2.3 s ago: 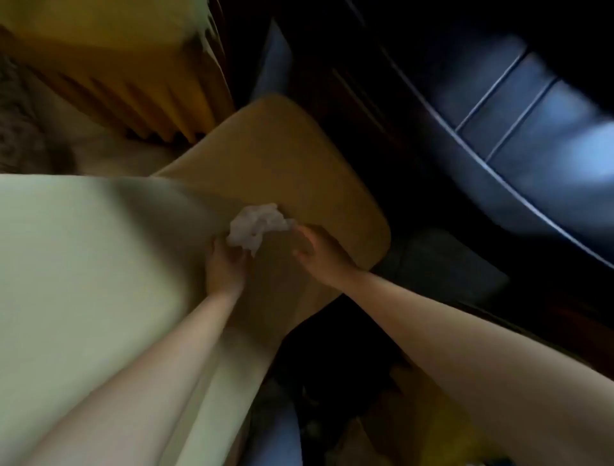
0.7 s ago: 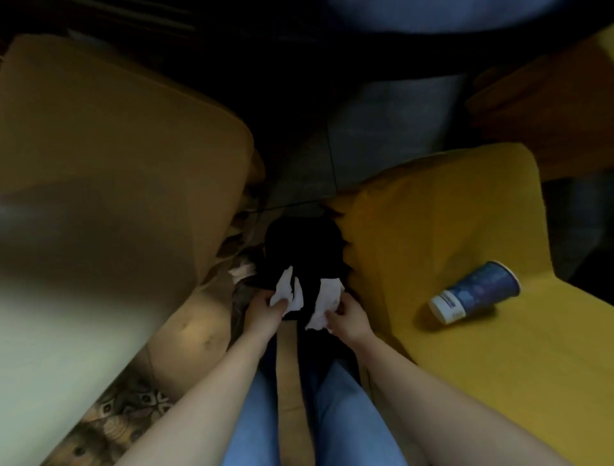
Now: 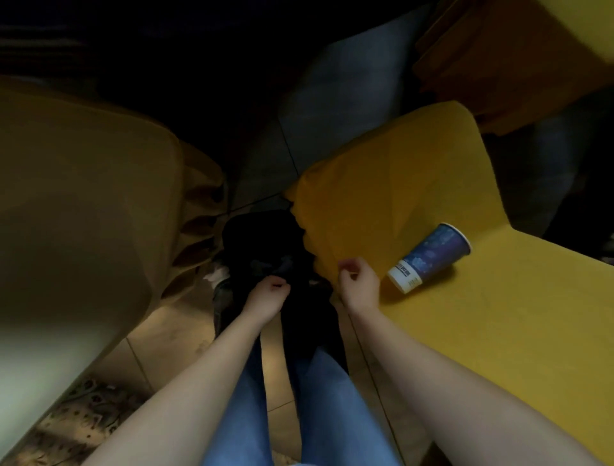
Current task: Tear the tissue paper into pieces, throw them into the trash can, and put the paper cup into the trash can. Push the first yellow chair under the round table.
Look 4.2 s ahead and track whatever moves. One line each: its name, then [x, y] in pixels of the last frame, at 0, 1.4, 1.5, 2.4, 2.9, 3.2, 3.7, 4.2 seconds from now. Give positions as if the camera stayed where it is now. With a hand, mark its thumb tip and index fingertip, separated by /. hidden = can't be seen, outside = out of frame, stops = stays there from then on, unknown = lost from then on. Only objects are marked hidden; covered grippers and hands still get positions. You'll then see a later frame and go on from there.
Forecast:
blue paper cup: [431, 258] [382, 263] [358, 270] [268, 267] hidden hidden hidden hidden
left hand: [288, 284]/[287, 280] [353, 292]/[348, 290] [334, 305]/[330, 302] [267, 307]/[256, 303] [278, 281]/[250, 241] [339, 311]/[306, 238] unknown
right hand: [345, 271]/[339, 266] [414, 250]/[411, 248] [387, 250]/[386, 248] [288, 272]/[293, 246] [296, 282]/[300, 242] [335, 306]/[341, 245] unknown

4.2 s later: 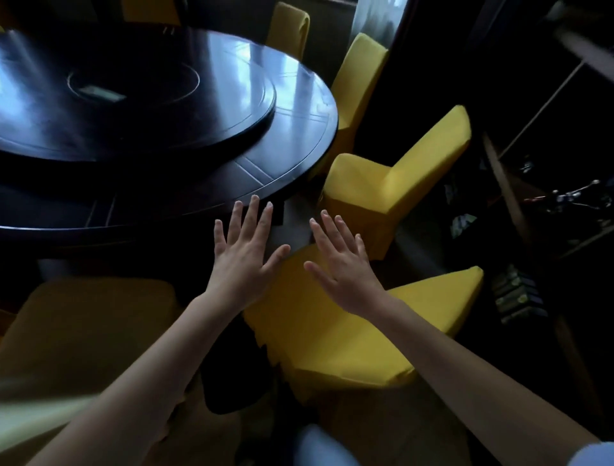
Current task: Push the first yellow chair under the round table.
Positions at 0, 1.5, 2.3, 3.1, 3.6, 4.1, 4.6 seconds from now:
yellow covered chair: [350, 336] [338, 315] [335, 321] [306, 282] [292, 268] [284, 260] [282, 260]
left hand: [289, 245]/[268, 199] [464, 344]/[417, 325] [452, 331]/[402, 339] [372, 269]/[346, 279] [339, 240]/[317, 253] [323, 224]/[301, 238] [316, 224]/[294, 239]
right hand: [306, 259]/[313, 217] [468, 309]/[449, 290] [469, 300]/[445, 287] [409, 244]/[394, 239] [375, 222]/[367, 218] [358, 209]/[356, 207] [354, 210]/[352, 205]

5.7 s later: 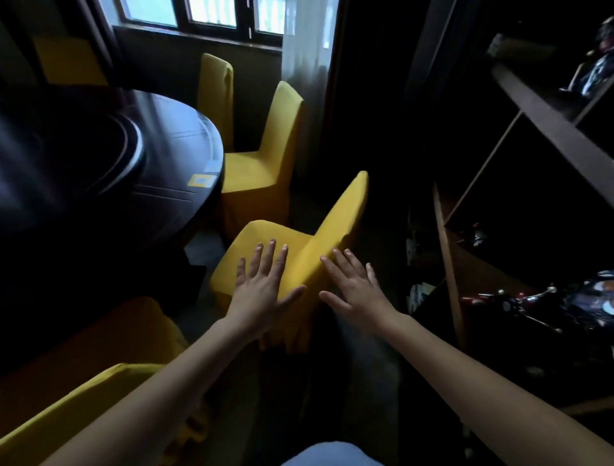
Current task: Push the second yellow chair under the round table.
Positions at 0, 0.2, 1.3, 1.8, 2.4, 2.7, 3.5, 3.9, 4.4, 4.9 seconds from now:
yellow covered chair: [297, 264] [297, 264] [297, 264] [293, 270] [288, 271] [270, 265] [237, 267] [237, 266] [237, 267] [171, 300]
left hand: [305, 284]/[283, 239] [343, 263]/[326, 223] [351, 201]/[325, 202] [361, 219]/[340, 226] [355, 205]/[336, 221] [328, 194]/[307, 215] [268, 205]/[258, 216] [269, 201]/[258, 216] [272, 196]/[257, 218] [286, 162]/[261, 166]
right hand: [320, 290]/[323, 253] [357, 271]/[361, 240] [363, 195]/[354, 174] [365, 190]/[350, 189] [360, 188]/[345, 187] [336, 179]/[322, 181] [288, 174]/[280, 179] [288, 175]/[280, 178] [287, 177]/[280, 177] [293, 168]/[280, 159]

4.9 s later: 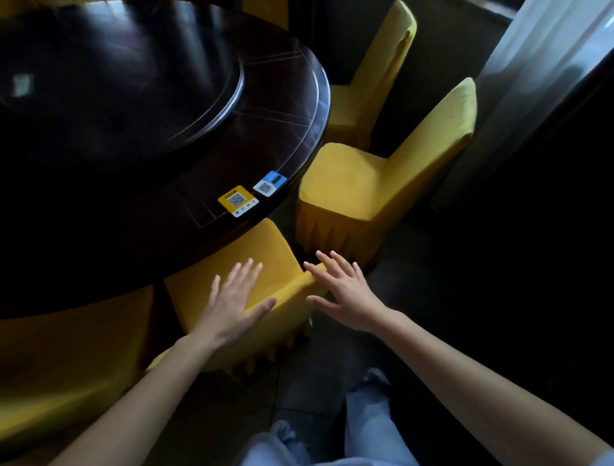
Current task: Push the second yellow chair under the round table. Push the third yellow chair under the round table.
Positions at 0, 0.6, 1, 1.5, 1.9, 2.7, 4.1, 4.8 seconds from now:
yellow covered chair: [369, 192] [369, 192] [369, 192] [369, 192] [369, 192] [376, 177] [365, 173] [374, 169]
left hand: [275, 297]/[262, 259] [462, 203]/[438, 169] [542, 171]/[513, 138] [533, 115]/[505, 94] [514, 96]/[485, 81] [482, 107]/[448, 139] [426, 121]/[414, 150] [432, 117]/[417, 147]
right hand: [306, 296]/[305, 260] [462, 215]/[464, 184] [526, 184]/[532, 155] [530, 129]/[532, 107] [519, 101]/[518, 81] [473, 99]/[451, 94] [445, 101]/[420, 115] [420, 107]/[414, 98]

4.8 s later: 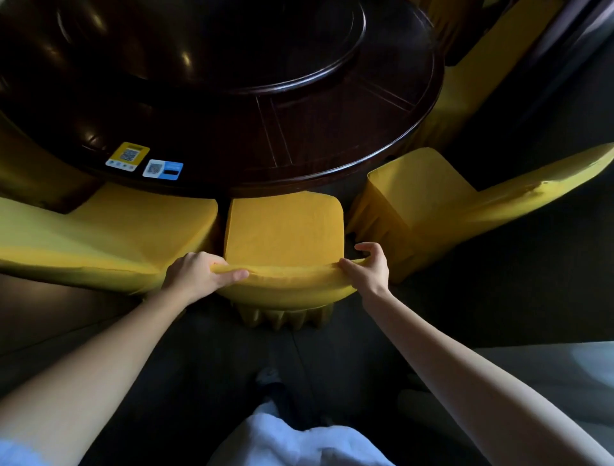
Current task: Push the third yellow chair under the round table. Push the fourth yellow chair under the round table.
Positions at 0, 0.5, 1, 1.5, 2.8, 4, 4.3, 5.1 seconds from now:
yellow covered chair: [286, 267] [278, 255] [286, 247] [287, 246] [544, 162] hidden hidden hidden
yellow covered chair: [441, 211] [441, 211] [441, 211] [441, 211] [441, 211] [436, 212] [433, 206] [406, 200]
left hand: [249, 268]/[228, 280] [259, 260]/[235, 273] [284, 243]/[259, 247] [285, 244]/[264, 248] [562, 172]/[548, 134] [576, 186]/[560, 173] [568, 171]/[556, 159] [506, 153]/[487, 152]
right hand: [339, 258]/[355, 244] [323, 254]/[333, 245] [345, 235]/[354, 230] [345, 238]/[351, 225] [575, 169]/[586, 138] [599, 164]/[577, 149] [594, 151]/[575, 143] [545, 156]/[531, 149]

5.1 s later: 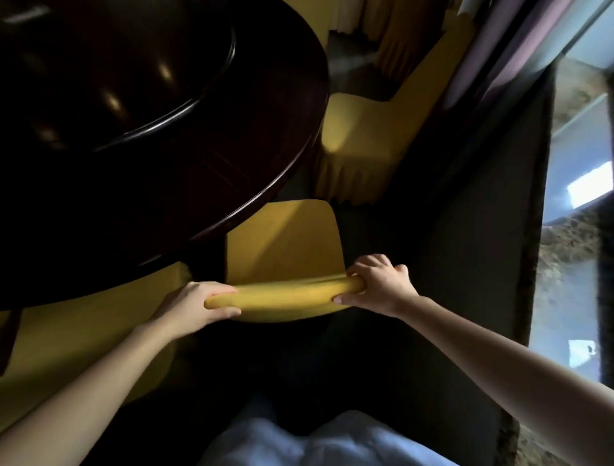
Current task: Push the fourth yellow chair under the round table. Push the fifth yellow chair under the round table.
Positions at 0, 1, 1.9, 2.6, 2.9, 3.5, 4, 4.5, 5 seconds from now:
yellow covered chair: [286, 274] [270, 265] [275, 258] [270, 264] [270, 262] [278, 258] [265, 283] stops
left hand: [244, 311]/[243, 294] [244, 278]/[235, 287] [255, 257]/[251, 271] [284, 271]/[263, 299] [284, 266]/[266, 291] [305, 221]/[284, 228] [381, 138]/[354, 112] [410, 93]/[388, 69] [418, 69]/[401, 51]
right hand: [334, 301]/[347, 272] [327, 257]/[333, 225] [332, 235]/[334, 218] [345, 225]/[344, 211] [344, 221]/[344, 206] [342, 196]/[337, 189] [389, 133]/[394, 109] [409, 76]/[413, 57] [425, 58]/[432, 43]

